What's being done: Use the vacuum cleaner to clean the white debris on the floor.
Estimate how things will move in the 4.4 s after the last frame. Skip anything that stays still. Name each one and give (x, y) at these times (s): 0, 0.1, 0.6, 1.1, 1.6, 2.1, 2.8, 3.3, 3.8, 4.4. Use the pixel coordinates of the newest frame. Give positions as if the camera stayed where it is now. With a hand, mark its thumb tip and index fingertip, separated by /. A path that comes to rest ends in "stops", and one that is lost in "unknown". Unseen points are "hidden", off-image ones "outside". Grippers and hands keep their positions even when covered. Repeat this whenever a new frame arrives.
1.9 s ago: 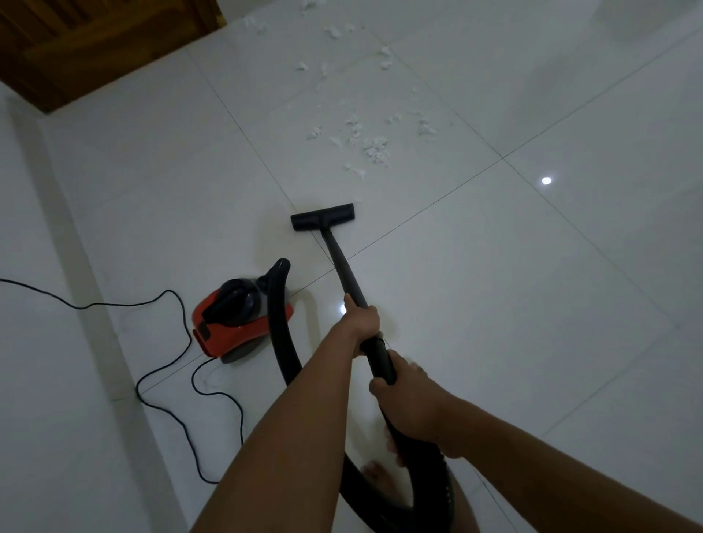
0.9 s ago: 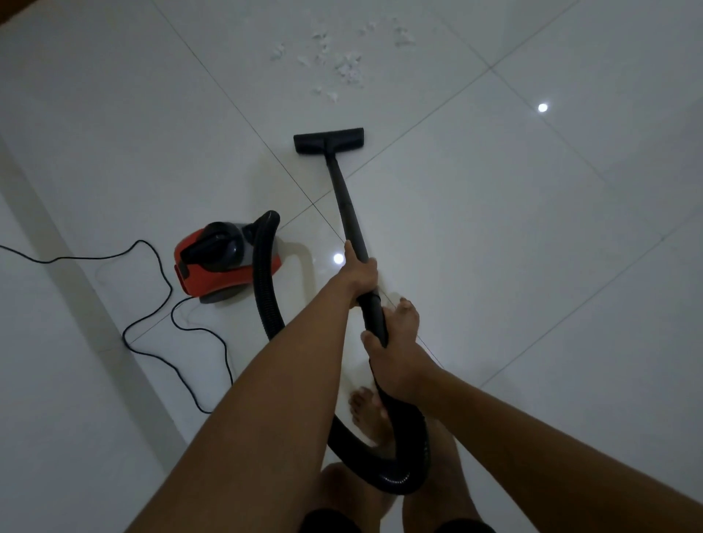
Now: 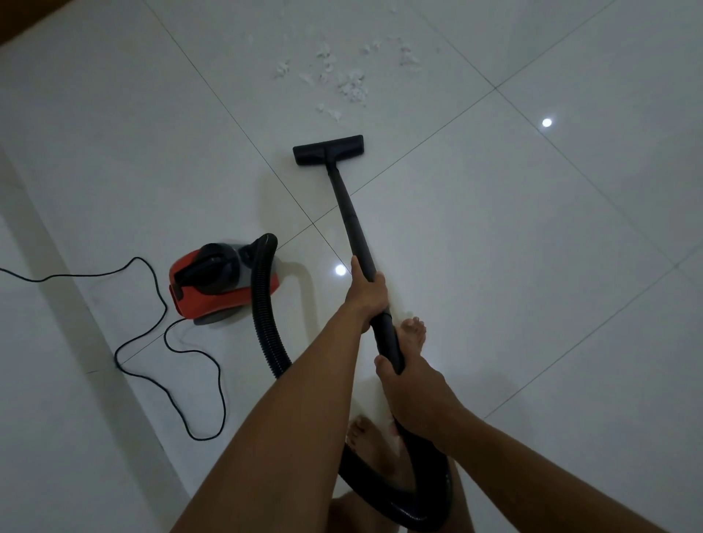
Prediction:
black vacuum wand with floor nozzle and hose: (359, 251) (360, 243) (353, 201) (341, 154) (325, 121) (306, 89) (282, 60) (268, 42) (266, 50) (280, 68)
red and black vacuum cleaner canister: (220, 281) (220, 281) (221, 279) (221, 273) (220, 262) (213, 248) (209, 230) (200, 215) (196, 209) (196, 209)
left hand: (380, 275)/(357, 255) (380, 269)/(356, 250) (373, 229)/(348, 214) (364, 186)/(338, 175) (349, 154)/(324, 147) (331, 123)/(307, 118) (307, 92)/(286, 90) (291, 76)/(271, 74) (291, 83)/(269, 80) (307, 100)/(286, 99)
right hand: (374, 354)/(392, 323) (379, 346)/(396, 315) (371, 292)/(380, 272) (366, 233)/(373, 210) (346, 181)/(356, 168) (323, 142)/(332, 130) (302, 111)/(311, 97) (283, 88)/(293, 76) (282, 95)/(293, 85) (298, 117)/(312, 102)

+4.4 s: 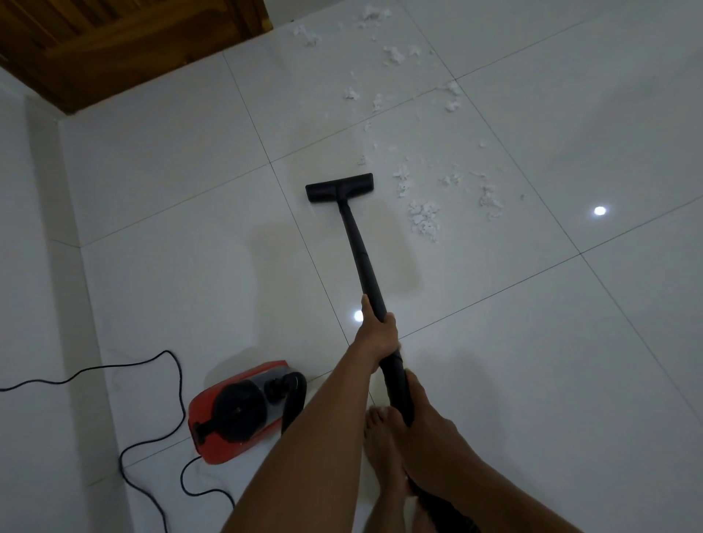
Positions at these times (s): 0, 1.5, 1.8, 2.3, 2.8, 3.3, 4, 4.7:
black vacuum wand with floor nozzle and hose: (370, 288) (382, 181) (362, 156) (342, 123) (330, 105) (322, 84) (324, 42) (307, 15)
red and black vacuum cleaner canister: (243, 410) (259, 335) (241, 297) (216, 236) hidden hidden hidden hidden
left hand: (389, 315)/(364, 294) (397, 212)/(369, 200) (379, 190)/(354, 178) (359, 158)/(337, 150) (348, 138)/(327, 131) (340, 119)/(321, 115) (341, 75)/(322, 74) (325, 51)/(308, 50)
right hand: (386, 400)/(401, 361) (405, 245)/(406, 218) (376, 221)/(385, 188) (348, 183)/(356, 153) (331, 157)/(342, 131) (322, 130)/(333, 108) (332, 80)/(338, 59) (311, 45)/(318, 28)

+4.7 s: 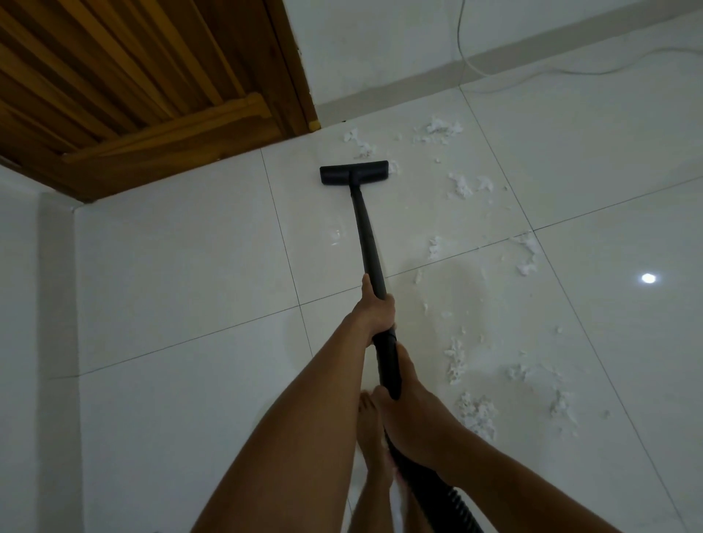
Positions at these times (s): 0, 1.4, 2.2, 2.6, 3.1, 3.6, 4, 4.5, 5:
black vacuum wand with floor nozzle and hose: (373, 269) (376, 249) (397, 227) (393, 210) (390, 198) (387, 202) (389, 191) (382, 189) (391, 278)
left hand: (389, 296)/(365, 274) (394, 279)/(370, 259) (408, 258)/(385, 236) (403, 241)/(383, 221) (400, 228)/(380, 209) (399, 231)/(378, 212) (403, 228)/(380, 205) (395, 224)/(373, 202) (407, 310)/(380, 280)
right hand: (378, 384)/(390, 331) (376, 360)/(391, 307) (394, 326)/(411, 281) (386, 301)/(404, 262) (385, 284)/(400, 249) (383, 289)/(397, 250) (389, 273)/(397, 242) (375, 272)/(385, 243) (398, 400)/(405, 344)

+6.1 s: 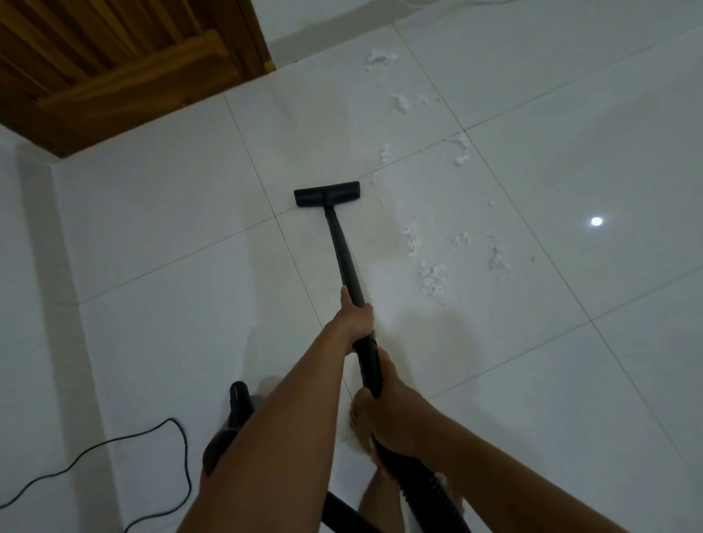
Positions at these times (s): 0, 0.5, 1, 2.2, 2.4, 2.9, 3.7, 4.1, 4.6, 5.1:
black vacuum wand with floor nozzle and hose: (350, 281) (383, 371) (432, 468) (453, 434) (449, 416) (436, 371) (421, 346) (423, 349) (419, 336) (417, 323)
red and black vacuum cleaner canister: (227, 451) outside (240, 461) stops
left hand: (367, 307)/(343, 287) (398, 389)/(369, 360) (446, 479)/(410, 434) (465, 450)/(430, 409) (461, 431)/(426, 393) (447, 393)/(419, 361) (431, 366)/(404, 339) (430, 367)/(405, 341) (426, 355)/(403, 330) (424, 347)/(403, 322)
right hand: (361, 388)/(365, 340) (392, 499)/(401, 452) outside outside outside/(478, 512) (456, 513)/(461, 457) (427, 467)/(443, 422) (432, 465)/(444, 426) (424, 451)/(440, 409) (419, 434)/(434, 396)

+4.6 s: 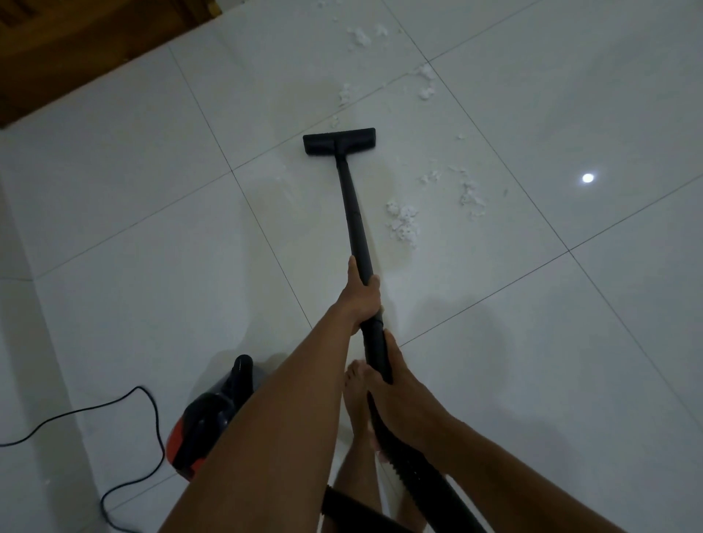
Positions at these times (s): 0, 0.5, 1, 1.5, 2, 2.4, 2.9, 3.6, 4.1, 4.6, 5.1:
black vacuum wand with floor nozzle and hose: (360, 251) (357, 238) (347, 213) (340, 173) (342, 133) (345, 109) (337, 76) (311, 25) (329, 46) (333, 39) outside
left hand: (375, 276)/(352, 255) (372, 268)/(351, 247) (364, 244)/(342, 225) (356, 207)/(337, 190) (357, 168)/(336, 155) (360, 141)/(338, 132) (353, 117)/(333, 108) (328, 64)/(312, 59) (348, 87)/(328, 82) (352, 78)/(331, 76) (338, 26)/(320, 25)
right hand: (360, 362)/(382, 322) (353, 344)/(373, 307) (344, 314)/(366, 281) (331, 269)/(353, 236) (338, 216)/(355, 190) (344, 182)/(363, 161) (330, 131)/(343, 119) (299, 77)/(318, 64) (321, 96)/(335, 91) (329, 91)/(341, 82) (313, 26)/(328, 22)

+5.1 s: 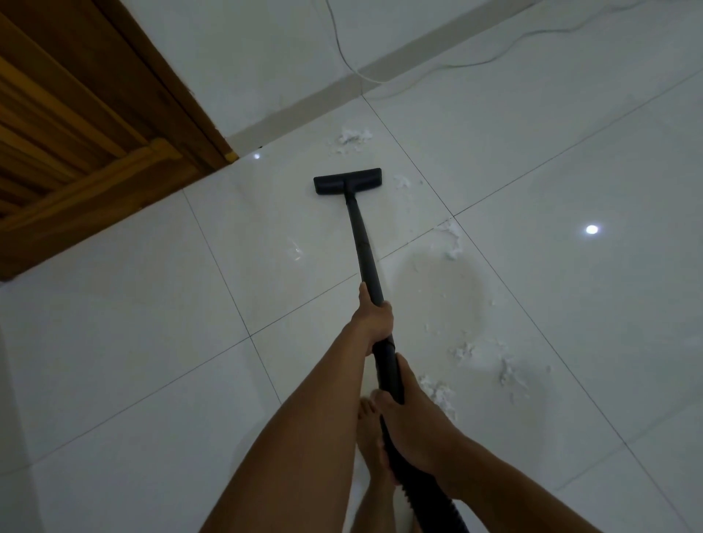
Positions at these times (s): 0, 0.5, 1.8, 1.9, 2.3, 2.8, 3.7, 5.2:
black vacuum wand with floor nozzle and hose: (370, 278) (363, 236) (334, 167) (337, 158) (341, 119) (336, 106) (334, 222) outside
left hand: (386, 302)/(361, 282) (378, 262)/(356, 245) (353, 201)/(337, 188) (355, 193)/(337, 180) (357, 154)/(338, 145) (353, 143)/(336, 135) (355, 255)/(333, 236) outside
right hand: (374, 386)/(384, 349) (365, 324)/(381, 296) (323, 237)/(334, 220) (328, 223)/(336, 210) (336, 169)/(348, 165) (331, 159)/(341, 151) (338, 314)/(349, 288) outside

